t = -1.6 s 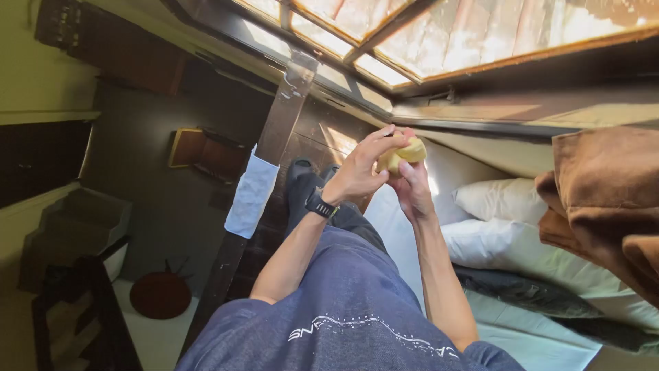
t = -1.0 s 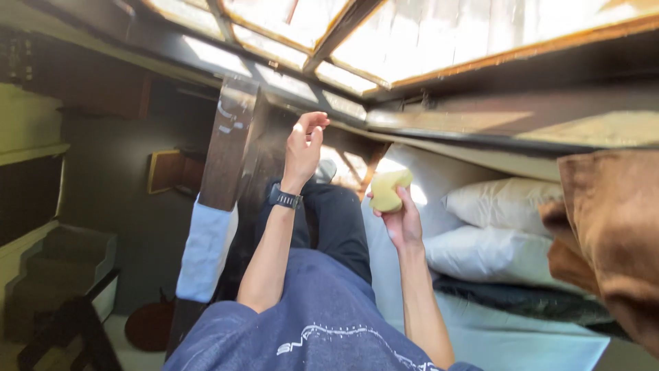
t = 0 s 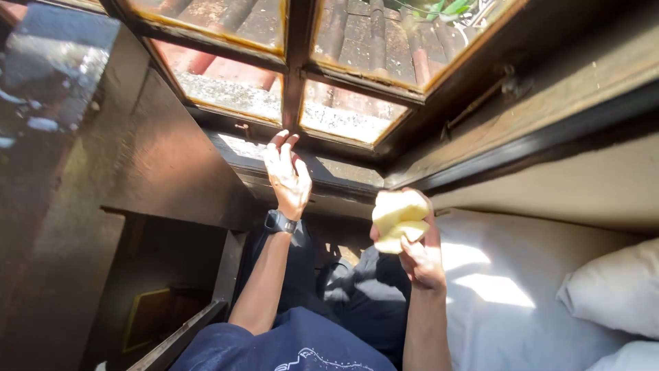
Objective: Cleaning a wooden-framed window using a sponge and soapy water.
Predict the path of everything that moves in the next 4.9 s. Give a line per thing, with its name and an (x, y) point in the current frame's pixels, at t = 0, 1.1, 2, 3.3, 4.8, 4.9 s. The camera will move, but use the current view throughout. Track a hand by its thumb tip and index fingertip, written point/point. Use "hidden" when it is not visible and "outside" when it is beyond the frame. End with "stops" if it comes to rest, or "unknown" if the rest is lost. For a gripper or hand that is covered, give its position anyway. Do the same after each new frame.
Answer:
yellow sponge: (399, 220) outside outside outside (401, 16) (333, 98)
left hand: (293, 156)/(300, 138) (285, 172)/(284, 150) (284, 176)/(277, 155) (283, 185)/(275, 163) (281, 176)/(276, 160) (280, 176)/(277, 161)
right hand: (401, 237)/(411, 188) (452, 7)/outside outside (369, 29)/(340, 10) (392, 32)/(400, 28) (336, 102)/(347, 92)

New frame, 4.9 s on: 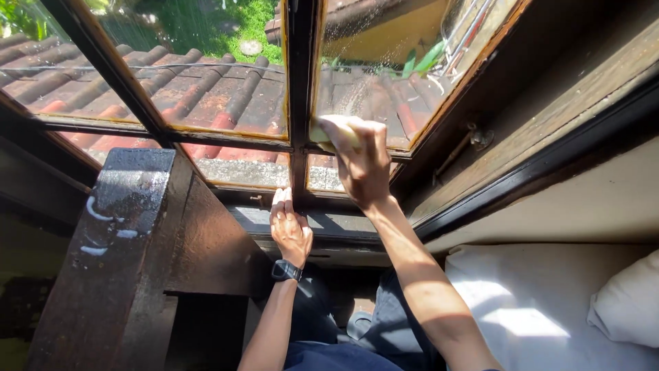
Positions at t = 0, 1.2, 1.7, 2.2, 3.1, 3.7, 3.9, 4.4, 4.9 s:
yellow sponge: (336, 133) (408, 119) (388, 120) (416, 118) (384, 115) (362, 145) (410, 190) (366, 220) (362, 217)
left hand: (293, 217)/(288, 202) (296, 218)/(290, 201) (297, 220)/(291, 197) (299, 221)/(293, 196) (297, 221)/(294, 202) (301, 227)/(299, 202) (308, 228)/(294, 215) (357, 226)/(353, 213) (363, 227)/(359, 223)
right hand: (339, 137)/(348, 126) (412, 130)/(414, 114) (383, 133)/(387, 128) (416, 141)/(419, 125) (372, 109)/(381, 110) (347, 140)/(356, 131) (400, 196)/(427, 176) (381, 234)/(409, 220) (361, 233)/(358, 213)

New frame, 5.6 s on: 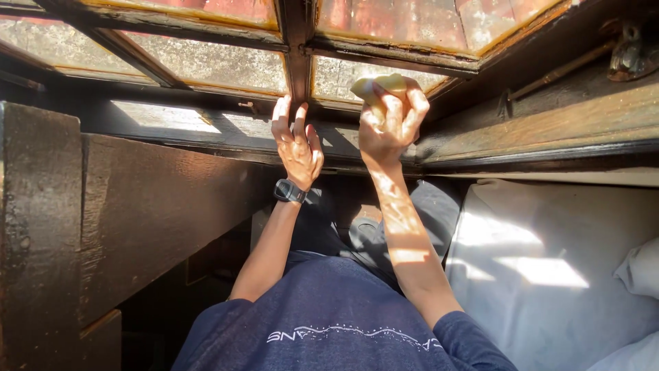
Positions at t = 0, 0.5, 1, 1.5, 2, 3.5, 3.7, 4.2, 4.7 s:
yellow sponge: (379, 91) (367, 79) (361, 89) (362, 94) (362, 93) (375, 94) (354, 78) (347, 85) (350, 76)
right hand: (371, 88)/(375, 88) (368, 78)/(368, 74) (362, 85)/(352, 84) (358, 100)/(374, 86) (357, 97)/(352, 92) (366, 97)/(365, 89) (344, 82)/(345, 74) (340, 85)/(372, 74) (338, 79)/(340, 75)

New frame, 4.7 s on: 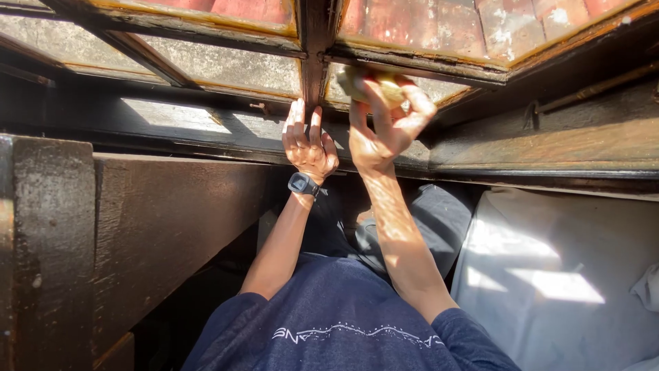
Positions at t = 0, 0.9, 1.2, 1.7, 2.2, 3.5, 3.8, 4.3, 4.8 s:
yellow sponge: (371, 88) (345, 103) (361, 96) (379, 103) (399, 107) (407, 103) (406, 102) (430, 87) (434, 91)
right hand: (358, 89)/(361, 87) (343, 106)/(336, 105) (344, 103)/(377, 91) (371, 114)/(361, 118) (396, 108)/(399, 104) (408, 117)/(418, 115) (407, 115)/(417, 116) (429, 92)/(444, 90) (428, 96)/(446, 94)

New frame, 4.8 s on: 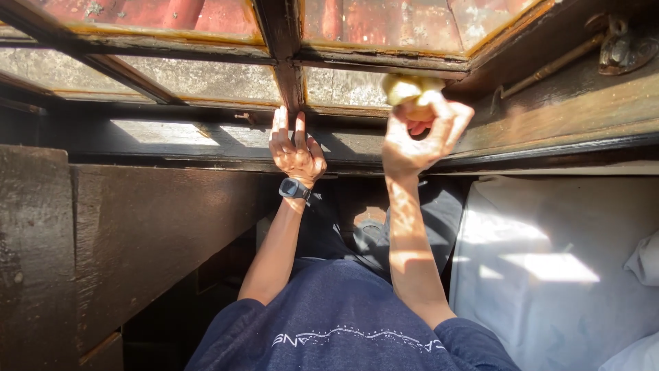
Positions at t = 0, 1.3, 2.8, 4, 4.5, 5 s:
yellow sponge: (412, 92) (343, 87) (354, 98) (380, 109) (396, 95) (391, 96)
right hand: (407, 98)/(424, 94) (332, 91)/(342, 76) (348, 96)/(337, 92) (380, 117)/(393, 112) (382, 91)/(394, 83) (386, 96)/(388, 85)

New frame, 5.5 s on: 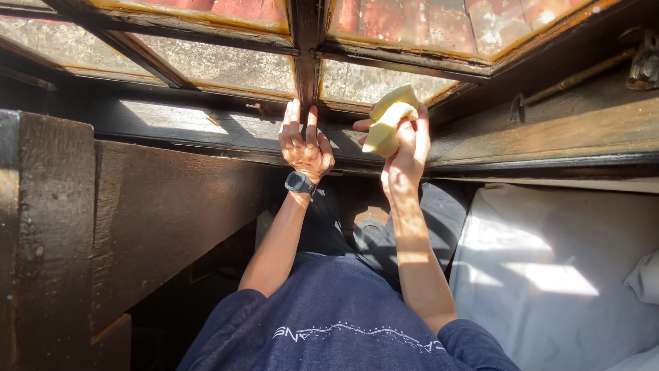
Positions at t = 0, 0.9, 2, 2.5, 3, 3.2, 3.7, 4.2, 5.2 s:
yellow sponge: (390, 121) (375, 116) (404, 92) (419, 85) (408, 96) (392, 94) (357, 70) (358, 77) (400, 75)
left hand: (318, 134)/(314, 108) (388, 134)/(362, 93) (373, 97)/(361, 103) (415, 80)/(426, 75) (409, 95)/(428, 92) (398, 108)/(406, 105) (370, 66)/(364, 66) (360, 90)/(346, 78) (384, 81)/(402, 79)
right hand: (400, 122)/(397, 100) (403, 146)/(404, 125) (409, 151)/(405, 141) (412, 153)/(407, 143) (410, 153)/(403, 145) (411, 154)/(404, 145) (408, 156)/(403, 146) (406, 157)/(402, 149) (407, 149)/(402, 138)

